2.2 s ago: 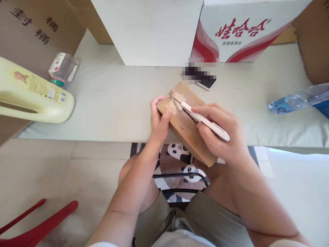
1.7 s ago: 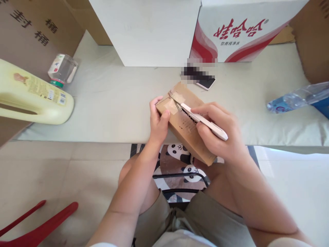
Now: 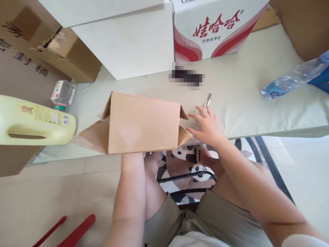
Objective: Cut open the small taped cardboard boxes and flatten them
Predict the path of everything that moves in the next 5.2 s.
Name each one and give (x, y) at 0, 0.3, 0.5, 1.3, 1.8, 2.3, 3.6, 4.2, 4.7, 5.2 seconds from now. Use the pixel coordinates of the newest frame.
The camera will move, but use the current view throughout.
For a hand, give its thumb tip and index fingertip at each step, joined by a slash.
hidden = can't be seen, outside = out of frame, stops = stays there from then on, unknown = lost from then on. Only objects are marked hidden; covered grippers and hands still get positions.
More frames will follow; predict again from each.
small brown cardboard box: hidden (148, 123) (159, 86) (170, 101) (174, 102) (179, 104) (141, 102) (148, 101) (171, 98) (157, 113)
white utility knife: (207, 103) (201, 114) stops
right hand: (187, 129)/(186, 117) (180, 135)/(180, 127) (192, 117)/(190, 119) (197, 125)/(191, 100) (195, 112)/(196, 113) (200, 111)/(200, 115) (181, 87)/(184, 73) (171, 102)/(173, 96) (200, 102)/(197, 101) (204, 105)/(200, 105)

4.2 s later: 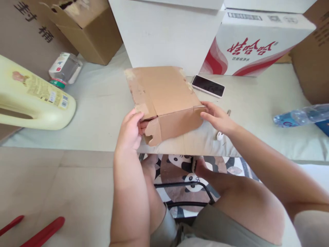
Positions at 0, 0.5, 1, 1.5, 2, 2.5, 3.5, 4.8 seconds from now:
small brown cardboard box: (164, 102) (189, 104) (170, 116) (168, 104) outside (288, 63) stops
white utility knife: (222, 132) (222, 132) (222, 132) (222, 132) (222, 132) (222, 132) (222, 132) (229, 124)
left hand: (144, 113)/(145, 111) (150, 111)/(151, 112) (146, 100)/(154, 105) (135, 100)/(144, 92) (128, 106)/(140, 104) (130, 105)/(140, 105) (122, 111)/(146, 103) (203, 124)/(203, 123)
right hand: (200, 109)/(198, 104) (237, 118)/(227, 115) (244, 122)/(233, 120) (234, 122)/(227, 122) outside outside (130, 132)/(122, 118) (227, 119)/(219, 120)

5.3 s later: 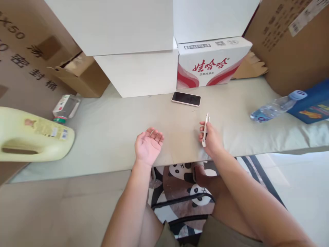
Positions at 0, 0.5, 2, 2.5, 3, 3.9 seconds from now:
white utility knife: (206, 130) (190, 135) (173, 134) (217, 176) (216, 161) (223, 136)
small brown cardboard box: (85, 75) (85, 75) (135, 134) (151, 154) (161, 144) (159, 142)
left hand: (146, 131)/(151, 130) (169, 140)/(166, 138) (72, 151)/(72, 146) (114, 134)/(116, 119) unknown
right hand: (205, 121)/(200, 124) (187, 134)/(186, 130) (150, 133)/(149, 131) (187, 167)/(174, 172) (193, 161)/(186, 139) (199, 140)/(191, 135)

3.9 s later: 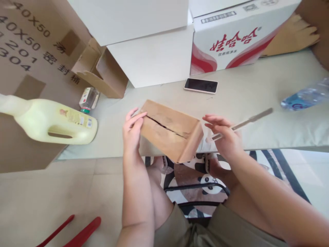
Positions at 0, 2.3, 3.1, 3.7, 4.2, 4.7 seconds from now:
white utility knife: (242, 124) (245, 130) (224, 130) (266, 136) outside (208, 118)
small brown cardboard box: (170, 130) (211, 140) (210, 139) (208, 138) (179, 112) (159, 90)
left hand: (144, 116)/(146, 114) (184, 129)/(185, 118) (184, 129)/(184, 118) (183, 128)/(178, 114) (141, 112)/(145, 110) (137, 113)/(144, 112)
right hand: (212, 128)/(204, 123) (224, 120)/(213, 122) (207, 126)/(201, 126) (240, 129)/(227, 135) outside/(308, 80) (207, 126)/(203, 112)

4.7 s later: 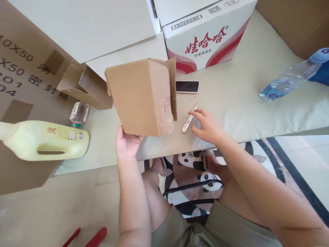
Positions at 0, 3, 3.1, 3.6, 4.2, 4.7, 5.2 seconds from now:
small brown cardboard box: (141, 97) (155, 122) (156, 122) (288, 31) (254, 30) stops
small brown cardboard box: (86, 86) (86, 86) (86, 86) (86, 86) (86, 86) (86, 86) (88, 94)
left hand: (122, 123)/(128, 121) (113, 128)/(125, 123) (113, 128)/(124, 123) (117, 130)/(125, 125) (112, 132)/(120, 130) (98, 143)/(100, 143) (91, 148)/(93, 148)
right hand: (191, 127)/(187, 113) (199, 112)/(196, 110) (192, 120)/(193, 123) (317, 64)/(318, 73) (287, 23)/(282, 27) (132, 97)/(130, 95) (86, 106)/(84, 106)

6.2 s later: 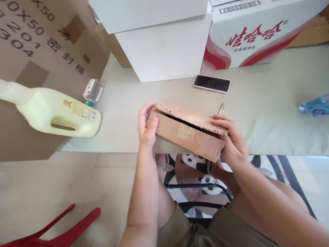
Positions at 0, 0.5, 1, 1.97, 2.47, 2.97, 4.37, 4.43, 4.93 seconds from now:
white utility knife: (222, 109) (222, 109) (222, 109) (222, 109) (222, 118) (282, 128) (221, 134) (217, 133) (228, 137)
small brown cardboard box: (188, 130) (177, 116) (183, 104) (189, 130) (189, 130) (210, 133) (203, 134) stops
left hand: (155, 116)/(152, 106) (141, 116)/(146, 111) (154, 110)/(166, 114) (170, 117)/(163, 105) (170, 116)/(163, 106) (183, 118)/(177, 108) (186, 119)/(178, 108) stops
right hand: (220, 132)/(210, 125) (229, 125)/(231, 105) (214, 141)/(211, 111) (224, 127)/(211, 120) (224, 124)/(216, 118) (264, 125)/(254, 117) (214, 133)/(207, 128) (214, 133)/(207, 128) (221, 135)/(214, 134)

